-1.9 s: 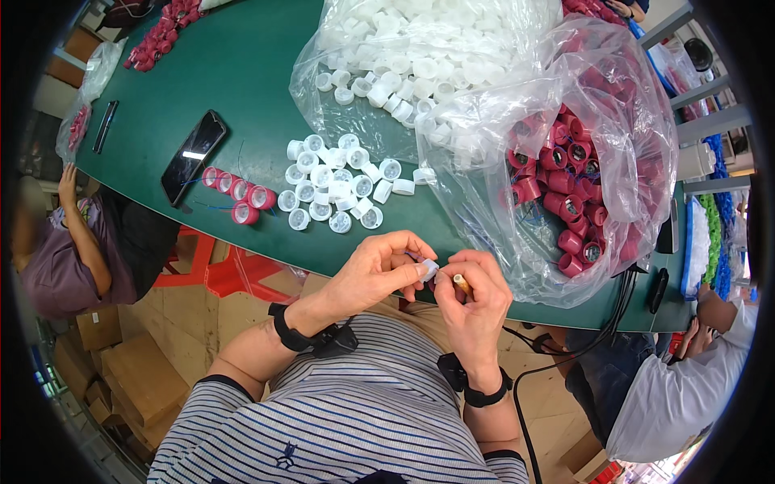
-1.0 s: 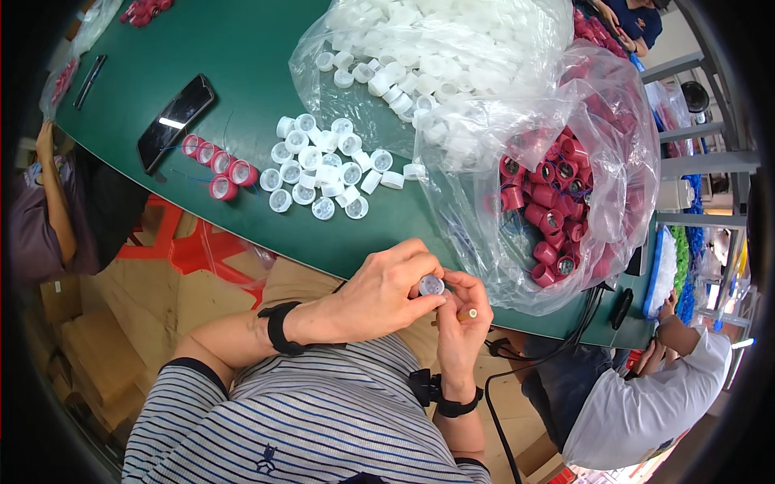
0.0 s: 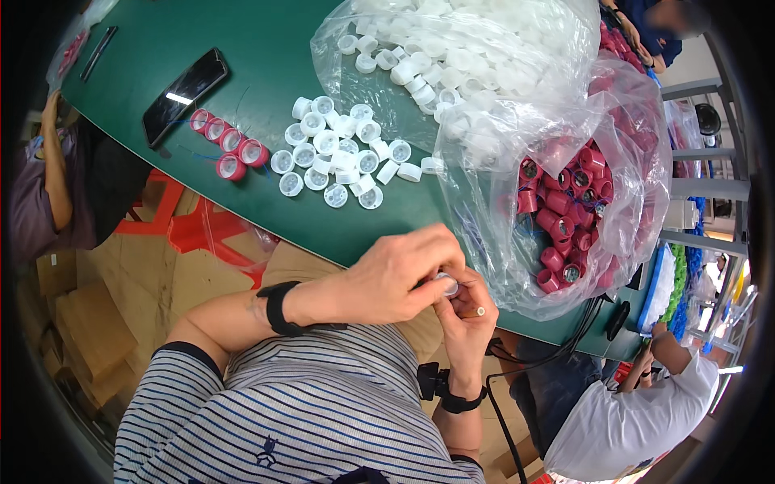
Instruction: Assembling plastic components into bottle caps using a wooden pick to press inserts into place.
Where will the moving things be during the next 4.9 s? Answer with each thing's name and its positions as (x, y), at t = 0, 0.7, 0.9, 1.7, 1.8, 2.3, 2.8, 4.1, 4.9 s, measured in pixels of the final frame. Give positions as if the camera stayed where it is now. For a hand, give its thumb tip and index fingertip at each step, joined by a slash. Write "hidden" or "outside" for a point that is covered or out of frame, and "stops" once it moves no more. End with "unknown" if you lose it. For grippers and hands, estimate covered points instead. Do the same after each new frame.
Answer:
wooden pick: (473, 312) (468, 305) (471, 308) (467, 305) (466, 303) (465, 300) (502, 315) (477, 309) (476, 315)
red bottle cap: (446, 287) (440, 281) (439, 281) (438, 279) (438, 279) (440, 280) (439, 277) (428, 280) (432, 283)
left hand: (436, 287)/(448, 272) (428, 287)/(431, 269) (429, 289)/(430, 269) (425, 288)/(433, 266) (424, 288)/(433, 265) (426, 288)/(433, 277) (425, 285)/(434, 274) (420, 289)/(423, 275) (423, 291)/(427, 275)
right hand: (430, 294)/(444, 266) (426, 292)/(446, 267) (432, 296)/(448, 269) (428, 292)/(441, 268) (427, 290)/(441, 267) (429, 289)/(442, 265) (545, 324)/(525, 289) (477, 277)/(442, 281) (485, 292)/(449, 290)

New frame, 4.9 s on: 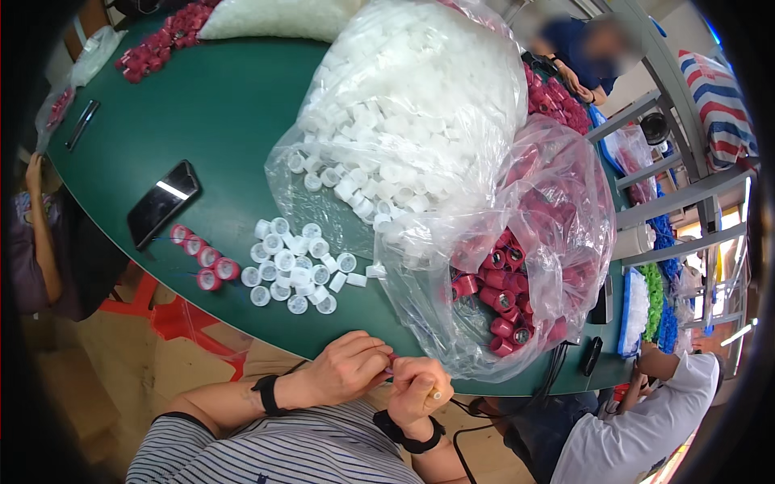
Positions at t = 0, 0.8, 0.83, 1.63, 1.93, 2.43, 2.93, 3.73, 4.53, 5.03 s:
wooden pick: (426, 390) (435, 378) (438, 378) (429, 374) (421, 373) (411, 369) (417, 373) (463, 306) (431, 374) (418, 371)
red bottle cap: (390, 367) (392, 361) (392, 360) (395, 365) (382, 359) (233, 291) (228, 285) (219, 275) stops
white plastic insert: hidden (392, 362) (392, 361) hidden hidden (232, 291) (227, 285) (217, 275) stops
red bottle cap: hidden hidden hidden hidden hidden hidden hidden (462, 284) (390, 361) (390, 359)
white plastic insert: (259, 295) (259, 295) (259, 295) (259, 295) (259, 295) (259, 295) (259, 295) (315, 317) stops
left hand: (385, 373)/(385, 360) (388, 369)/(386, 356) (386, 368)/(385, 355) (389, 363)/(388, 350) (384, 368)/(386, 360) (243, 300)/(232, 288) (262, 303)/(255, 292) (315, 329)/(314, 318) (390, 359)/(391, 351) (387, 353)/(384, 349)
right hand: (428, 372)/(403, 372) (491, 368)/(452, 374) (509, 376)/(465, 379) (442, 359)/(418, 365) (482, 358)/(444, 368) (462, 353)/(434, 368) (456, 356)/(429, 368) (454, 307)/(461, 282) (399, 373)/(421, 334) (386, 361)/(394, 334)

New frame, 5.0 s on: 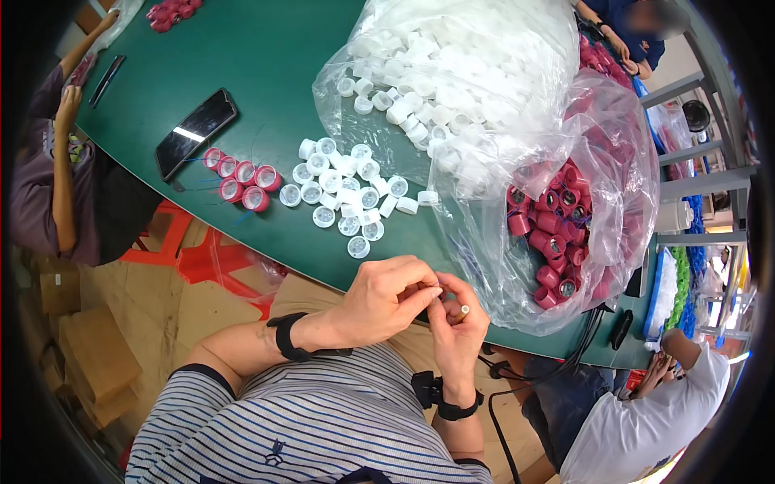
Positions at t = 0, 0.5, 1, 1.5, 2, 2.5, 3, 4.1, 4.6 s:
wooden pick: (460, 315) (463, 318) (455, 315) (458, 315) (453, 318) (442, 319) (440, 318) (441, 329) (468, 329)
red bottle cap: (434, 298) (426, 304) (421, 301) (424, 298) (417, 294) (412, 300) (411, 300) (422, 299) (425, 296)
white plastic insert: (358, 247) (358, 247) (358, 247) (364, 246) (407, 283) (406, 290) stops
left hand: (432, 290)/(430, 285) (427, 282)/(420, 286) (420, 283)/(413, 287) (363, 260)/(359, 239) (402, 279)/(415, 267) (395, 280)/(411, 276) (397, 284)/(410, 279) (403, 300)/(408, 282) (410, 296)/(413, 271)
right hand: (427, 302)/(439, 271) (431, 296)/(437, 282) (425, 291)/(429, 289) (431, 293)/(432, 291) (425, 295)/(428, 293) (417, 295)/(424, 293) (415, 295)/(422, 295) (419, 300)/(428, 291) (437, 312)/(448, 293)

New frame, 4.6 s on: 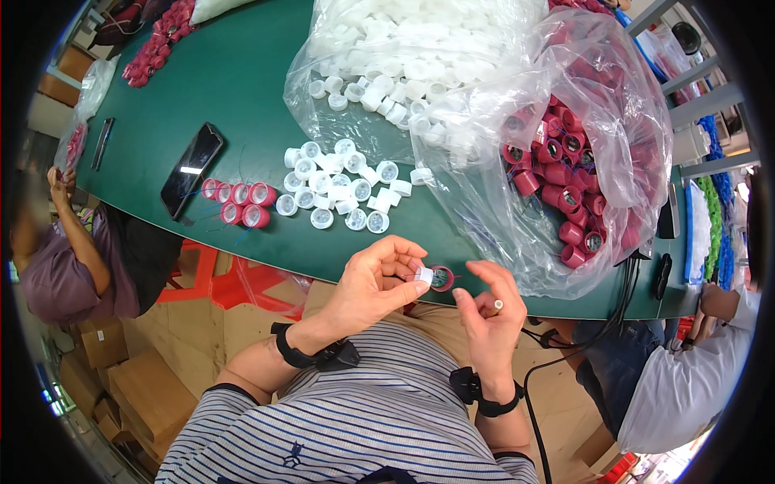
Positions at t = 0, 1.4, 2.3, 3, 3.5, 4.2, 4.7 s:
wooden pick: (494, 306) (446, 312) (442, 311) (446, 305) (437, 307) (450, 310) (447, 306)
red bottle cap: (441, 278) (429, 291) (416, 293) (415, 292) (412, 287) (420, 294) (421, 289)
white plastic insert: (424, 277) (413, 285) (401, 285) (402, 278) (403, 277) (416, 286) (414, 281)
left hand: (425, 282)/(424, 255) (418, 286)/(422, 271) (410, 282)/(411, 275) (408, 275)/(411, 270) (397, 277)/(412, 265) (416, 292)/(421, 271) (408, 282)/(417, 270)
right hand: (459, 293)/(466, 271) (426, 287)/(432, 277) (423, 288)/(425, 277) (418, 289)/(422, 280) (417, 283)/(422, 280) (430, 290)/(430, 283) (430, 284)/(432, 280)

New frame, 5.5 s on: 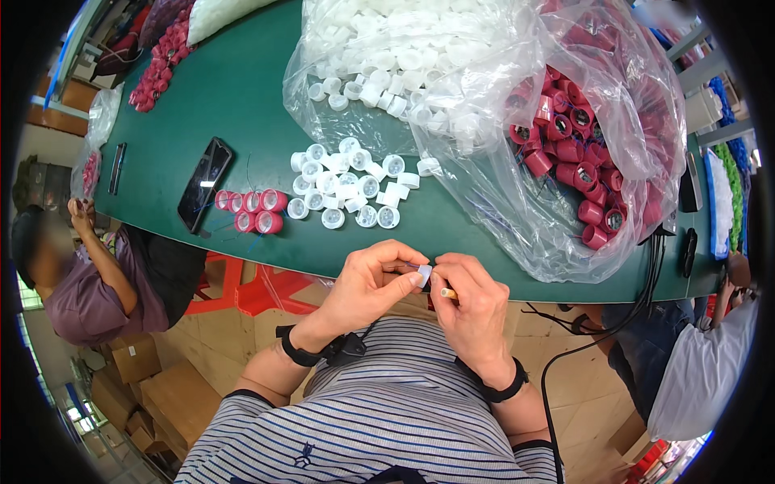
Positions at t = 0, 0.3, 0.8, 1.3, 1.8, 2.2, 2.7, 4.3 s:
wooden pick: (449, 294) (476, 297) (503, 301) (499, 304) (494, 294) (504, 289) stops
red bottle cap: (431, 283) (446, 284) (471, 286) (477, 284) (470, 277) (465, 272) (471, 273) (474, 274)
white plastic insert: (423, 276) (438, 278) (458, 282) (471, 280) (474, 277) stops
left hand: (418, 278)/(427, 264) (442, 281)/(445, 265) (462, 290)/(456, 273) (469, 287)/(465, 275) (462, 280)/(461, 274) (441, 279)/(445, 245) (457, 286)/(454, 263) (459, 284)/(449, 266)
right hand: (434, 278)/(437, 274) (454, 276)/(450, 267) (479, 281)/(467, 265) (464, 291)/(472, 257) (460, 286)/(464, 264) (461, 286)/(471, 261) (466, 292)/(470, 258) (465, 283)/(475, 264)

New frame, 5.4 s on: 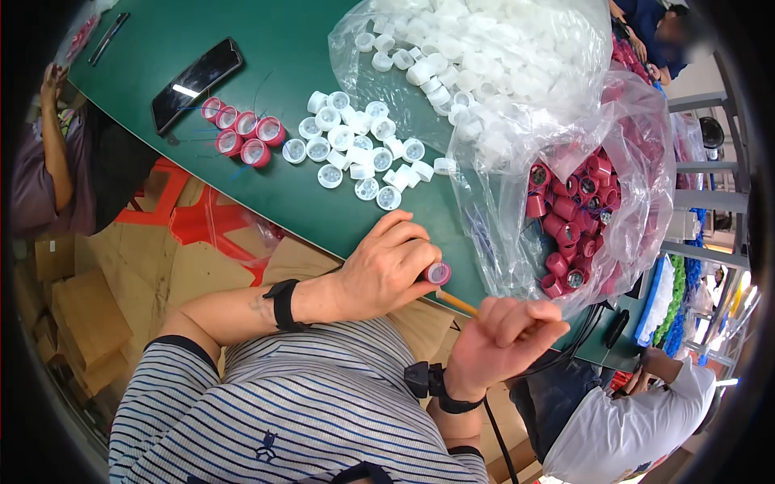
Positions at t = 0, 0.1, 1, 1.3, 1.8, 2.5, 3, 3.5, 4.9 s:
wooden pick: (482, 315) (486, 306) (484, 307) (480, 288) (491, 287) (488, 301) (468, 299) (482, 287) (488, 287)
right hand: (565, 331)/(533, 304) (558, 322)/(514, 302) (560, 312)/(505, 305) (546, 296)/(488, 285) (511, 257)/(471, 273) (559, 313)/(498, 301) (475, 294)/(442, 294) (543, 279)/(488, 281) (554, 269)/(510, 283)

